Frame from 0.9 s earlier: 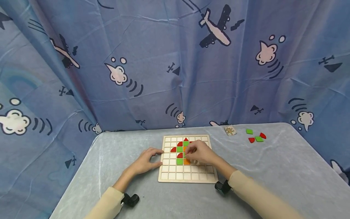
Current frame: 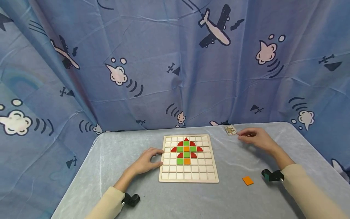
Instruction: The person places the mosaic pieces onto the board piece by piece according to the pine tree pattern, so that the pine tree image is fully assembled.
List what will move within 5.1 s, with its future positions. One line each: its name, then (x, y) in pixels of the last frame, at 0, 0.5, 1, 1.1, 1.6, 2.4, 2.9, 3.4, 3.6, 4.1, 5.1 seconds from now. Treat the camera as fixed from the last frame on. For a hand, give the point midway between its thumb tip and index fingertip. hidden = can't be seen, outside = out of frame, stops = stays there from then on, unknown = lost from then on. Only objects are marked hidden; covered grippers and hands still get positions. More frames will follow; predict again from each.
green square tile: (259, 138) (259, 138) (260, 138) (260, 138) (259, 139) (260, 137) (259, 136) (249, 138) (241, 141) (221, 147) (195, 159)
right hand: (244, 136) (263, 135) (263, 138) (263, 138) (263, 139) (264, 138) (264, 137) (253, 138) (247, 140) (227, 146) (202, 157)

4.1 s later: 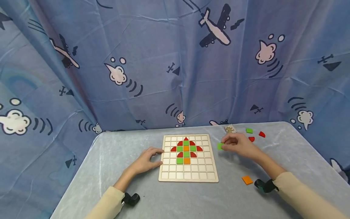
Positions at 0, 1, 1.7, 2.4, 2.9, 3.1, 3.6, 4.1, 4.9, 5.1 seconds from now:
green square tile: (220, 147) (195, 159) stops
right hand: (227, 146) (202, 157) (201, 159) (203, 156) (216, 147) (222, 145) (236, 144) (247, 144) (257, 139) (257, 138)

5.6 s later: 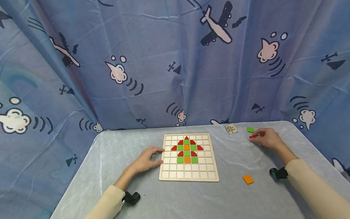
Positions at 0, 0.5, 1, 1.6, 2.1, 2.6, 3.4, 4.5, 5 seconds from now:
red quarter-circle tile: (253, 137) (253, 137) (250, 137) (234, 141) (221, 146) (206, 150) (186, 154) (174, 158) (173, 160)
right hand: (257, 138) (257, 139) (253, 137) (238, 139) (226, 145) (212, 150) (190, 152) (180, 155) (179, 157)

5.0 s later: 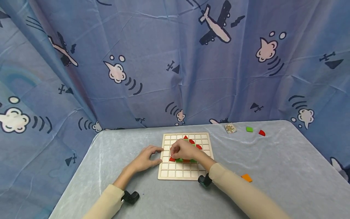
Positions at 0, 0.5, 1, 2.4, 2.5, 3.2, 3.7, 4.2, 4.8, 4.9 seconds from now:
right hand: (178, 157) (180, 158) (177, 159) (177, 159) (177, 160) (178, 160) (182, 154) (202, 148) (236, 139) (242, 138)

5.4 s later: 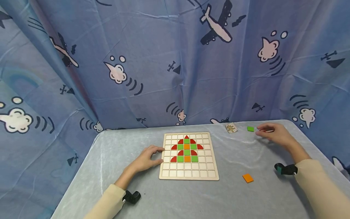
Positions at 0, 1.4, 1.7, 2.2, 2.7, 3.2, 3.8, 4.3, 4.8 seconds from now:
red quarter-circle tile: hidden (264, 130) (261, 128) (250, 129) (231, 137) (230, 135) (230, 136) (225, 138) (213, 146)
right hand: (261, 131) (267, 132) (263, 129) (253, 130) (245, 132) (234, 136) (233, 137) (229, 138) (218, 146)

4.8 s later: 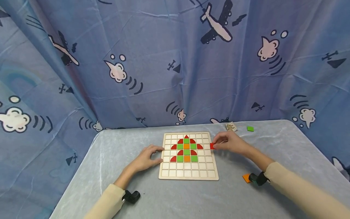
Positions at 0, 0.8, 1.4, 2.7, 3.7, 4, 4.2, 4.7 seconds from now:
red quarter-circle tile: (213, 146) (202, 158) stops
right hand: (218, 145) (208, 157) (208, 158) (250, 131) (253, 128) (254, 129) (255, 128) (258, 125)

